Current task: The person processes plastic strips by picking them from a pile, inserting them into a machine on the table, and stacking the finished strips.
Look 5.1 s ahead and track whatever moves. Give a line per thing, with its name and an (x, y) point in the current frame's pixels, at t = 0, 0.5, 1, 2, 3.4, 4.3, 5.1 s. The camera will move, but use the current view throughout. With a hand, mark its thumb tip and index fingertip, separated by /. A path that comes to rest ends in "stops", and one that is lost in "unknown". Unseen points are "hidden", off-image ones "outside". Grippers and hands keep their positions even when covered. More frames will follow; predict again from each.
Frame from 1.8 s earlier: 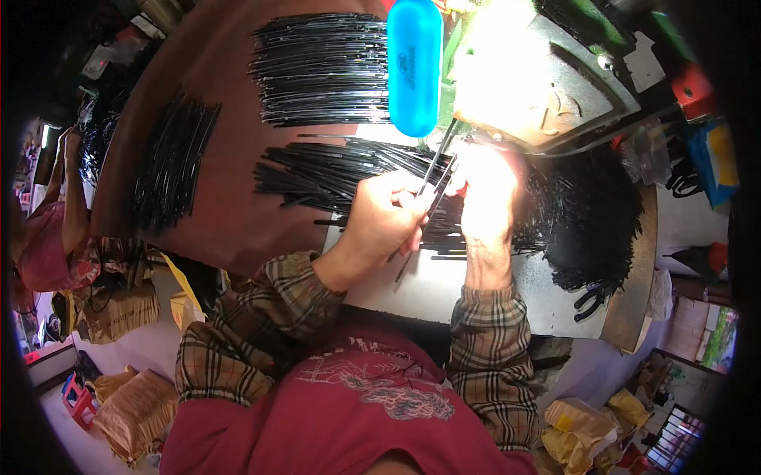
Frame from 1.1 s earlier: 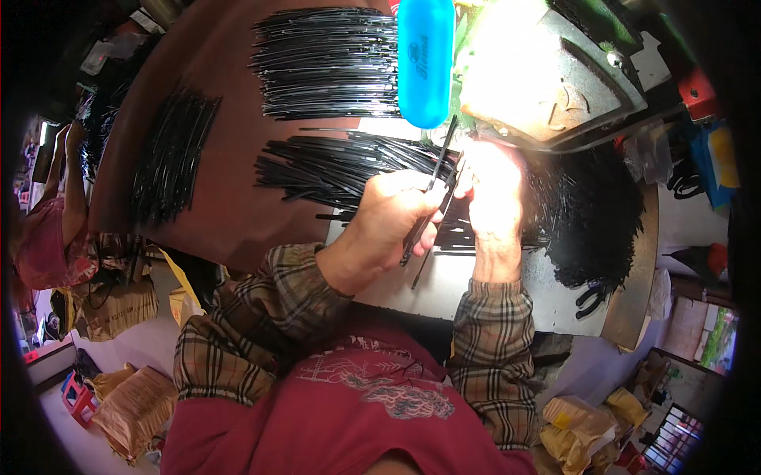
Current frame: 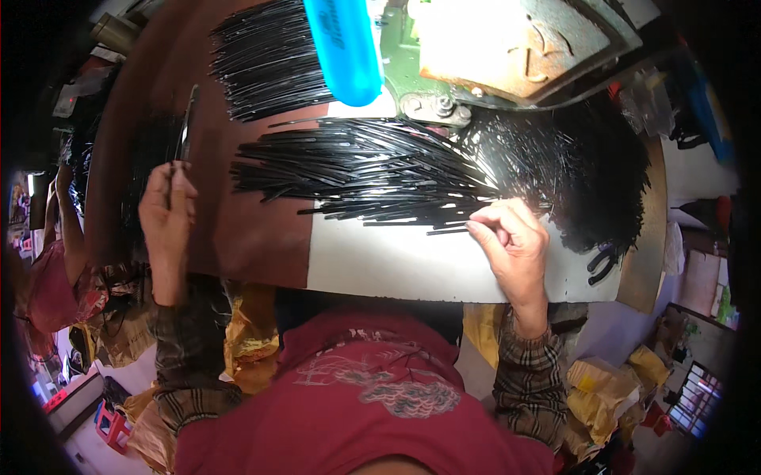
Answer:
black plastic strip: hidden hidden (433, 208) (412, 174) (400, 135) (413, 134) hidden
left hand: (188, 176)/(187, 166) (399, 234)/(403, 222) (444, 222)/(446, 209) (421, 181)/(430, 165) (425, 140)/(421, 134) (421, 141)/(417, 128) (411, 136)/(433, 101)
right hand: (474, 222)/(479, 220) (468, 236)/(475, 231) (454, 224)/(465, 220) (548, 185)/(550, 178) (454, 152)/(457, 146) (455, 149)/(452, 139) (464, 125)/(458, 119)

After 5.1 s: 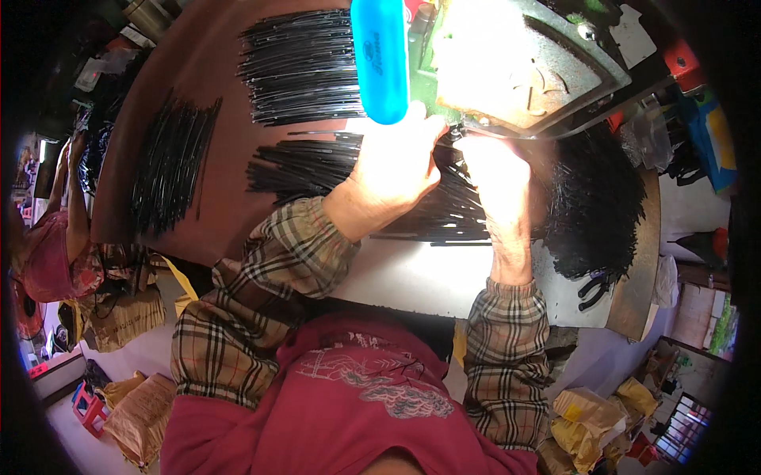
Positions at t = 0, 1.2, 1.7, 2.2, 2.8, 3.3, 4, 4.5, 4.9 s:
black plastic strip: hidden (454, 188) (477, 187) (483, 197) (465, 212) (479, 182) (480, 179) (479, 174) (460, 183)
black strip with metal fitting: hidden hidden hidden hidden (359, 120) (419, 144) (420, 149) (422, 144) (428, 139)
left hand: (420, 155)/(443, 125) (450, 183)/(455, 184) (457, 215)/(452, 188) (434, 206)/(429, 198) (347, 125)/(357, 115) (415, 149)/(420, 132) (414, 161)/(416, 145) (427, 150)/(430, 131) (417, 152)/(436, 130)
right hand: (470, 150)/(465, 144) (478, 188)/(472, 176) (518, 187)/(505, 174) (509, 195)/(500, 193) (470, 191)/(463, 185) (449, 169)/(444, 163) (454, 169)/(448, 160) (460, 156)/(452, 150) (465, 152)/(457, 146)

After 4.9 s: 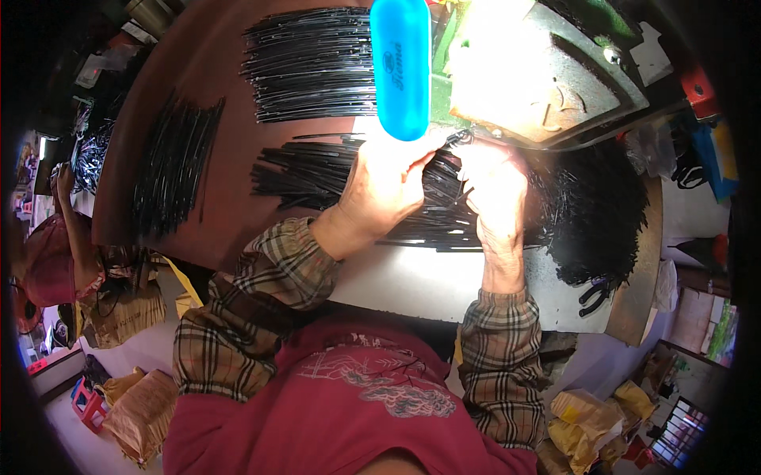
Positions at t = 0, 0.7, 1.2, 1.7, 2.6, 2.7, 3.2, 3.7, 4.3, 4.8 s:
black plastic strip: (467, 190) (474, 200) (468, 191) (461, 174) (445, 140) (444, 137) hidden hidden hidden (368, 179)
left hand: (426, 157)/(446, 136) (415, 180)/(444, 132) (413, 154)/(438, 133) (431, 137)/(425, 140) (440, 137)/(432, 135) (439, 137)/(431, 131) (450, 119)/(453, 122) (450, 112)/(444, 124) (445, 120)/(438, 132) (390, 196)/(395, 188)
right hand: (473, 159)/(465, 153) (485, 176)/(465, 155) (477, 159)/(466, 157) (486, 162)/(480, 164) (494, 154)/(490, 156) (494, 151)/(492, 152) (497, 148)/(498, 147) (500, 148)/(501, 146) (499, 151)/(498, 145) (469, 248)/(469, 245)

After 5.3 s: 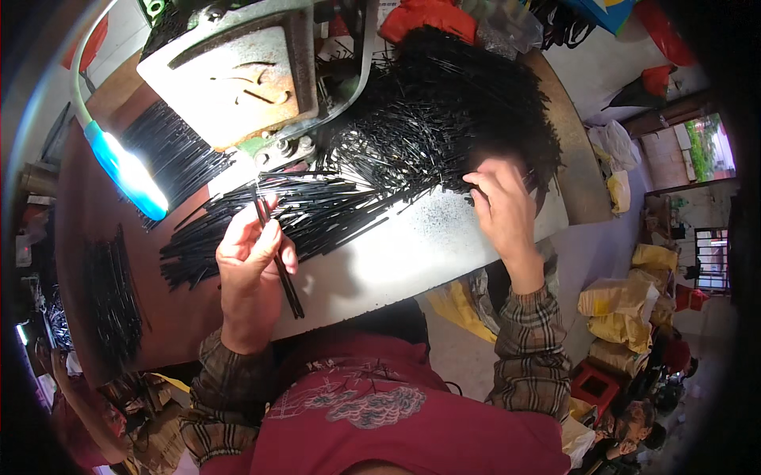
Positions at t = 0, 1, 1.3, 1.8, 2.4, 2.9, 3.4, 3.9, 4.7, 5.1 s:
black plastic strip: (277, 255) (277, 232) (275, 228) (280, 224) (280, 219) (266, 230) (273, 218) (283, 208) (279, 218) (270, 204)
black strip with metal fitting: (272, 243) (273, 190) (273, 188) (278, 185) (277, 180) (263, 212) (272, 208) (281, 198) (276, 206) (267, 195)
thin black rod: hidden (323, 232) (318, 233) (312, 231) (317, 233) (318, 234) (291, 233) (298, 227) (308, 235) (300, 241)
left hand: (275, 229)/(274, 200) (283, 191)/(278, 162) (286, 191)/(285, 165) (292, 180)/(296, 169) (292, 173)/(293, 162) (275, 220)/(281, 224) (287, 221)/(288, 228) (296, 208)/(299, 211) (288, 208)/(303, 213) (289, 206)/(297, 212)
right hand: (479, 192)/(474, 179) (295, 172)/(297, 175) (294, 171)/(294, 170) (298, 166)/(296, 167) (298, 151)/(292, 157) (300, 147)/(295, 155) (294, 170)/(287, 172) (299, 158)/(292, 161) (307, 155)/(294, 161) (297, 161)/(289, 163)

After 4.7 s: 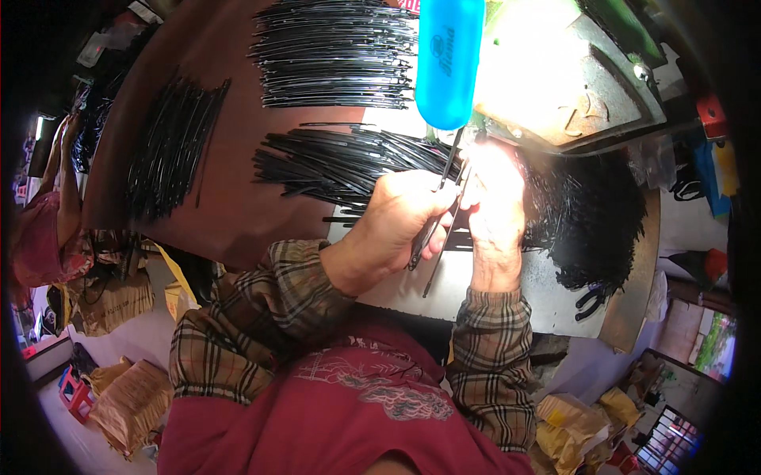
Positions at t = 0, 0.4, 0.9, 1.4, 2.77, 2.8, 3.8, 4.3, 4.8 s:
black plastic strip: (438, 194) (437, 176) hidden hidden hidden hidden hidden hidden hidden
black strip with metal fitting: (442, 182) (441, 166) hidden hidden hidden hidden hidden hidden hidden
black plastic strip: hidden hidden hidden hidden (395, 213) (395, 212) (424, 170) (426, 170) (433, 146)
left hand: (455, 193)/(462, 205) (457, 191)/(457, 200) (191, 149)/(184, 119) (239, 171)/(231, 150) (381, 224)/(393, 212) (381, 223)/(393, 211) (425, 181)/(436, 162) (421, 177)/(437, 161) (430, 155)/(437, 146)
right hand: (491, 159)/(473, 154) (477, 157)/(466, 151) (467, 171)/(455, 164) (422, 245)/(428, 238) (531, 203)/(533, 206) (536, 204)/(538, 208) (482, 192)/(478, 183) (483, 194)/(480, 186) (476, 171)/(472, 163)

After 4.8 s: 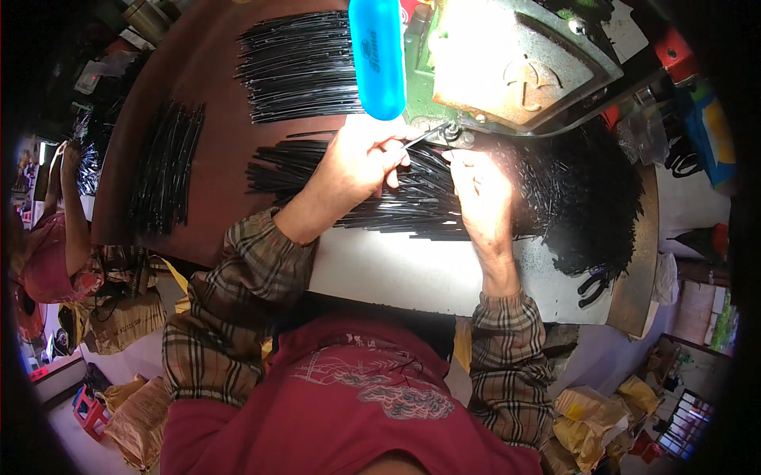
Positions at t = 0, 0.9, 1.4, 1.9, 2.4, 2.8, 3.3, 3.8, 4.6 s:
black plastic strip: (409, 144) (419, 134) (413, 137) (430, 153) (450, 172) (456, 176) (460, 201) (472, 171) (473, 172)
black strip with metal fitting: hidden hidden hidden hidden hidden hidden (357, 115) (411, 142) (421, 146)
left hand: (406, 152)/(414, 143) (414, 138)/(434, 121) (390, 143)/(428, 123) (402, 140)/(430, 123) (424, 149)/(431, 147) (393, 139)/(392, 136) (343, 129)/(355, 108) (405, 141)/(414, 129) (417, 144)/(420, 150)
right hand: (456, 164)/(452, 157) (468, 149)/(466, 142) (467, 149)/(461, 145) (471, 149)/(463, 145) (465, 197)/(474, 161) (469, 170)/(465, 165) (458, 176)/(452, 170) (450, 160)/(441, 158) (453, 158)/(444, 151)

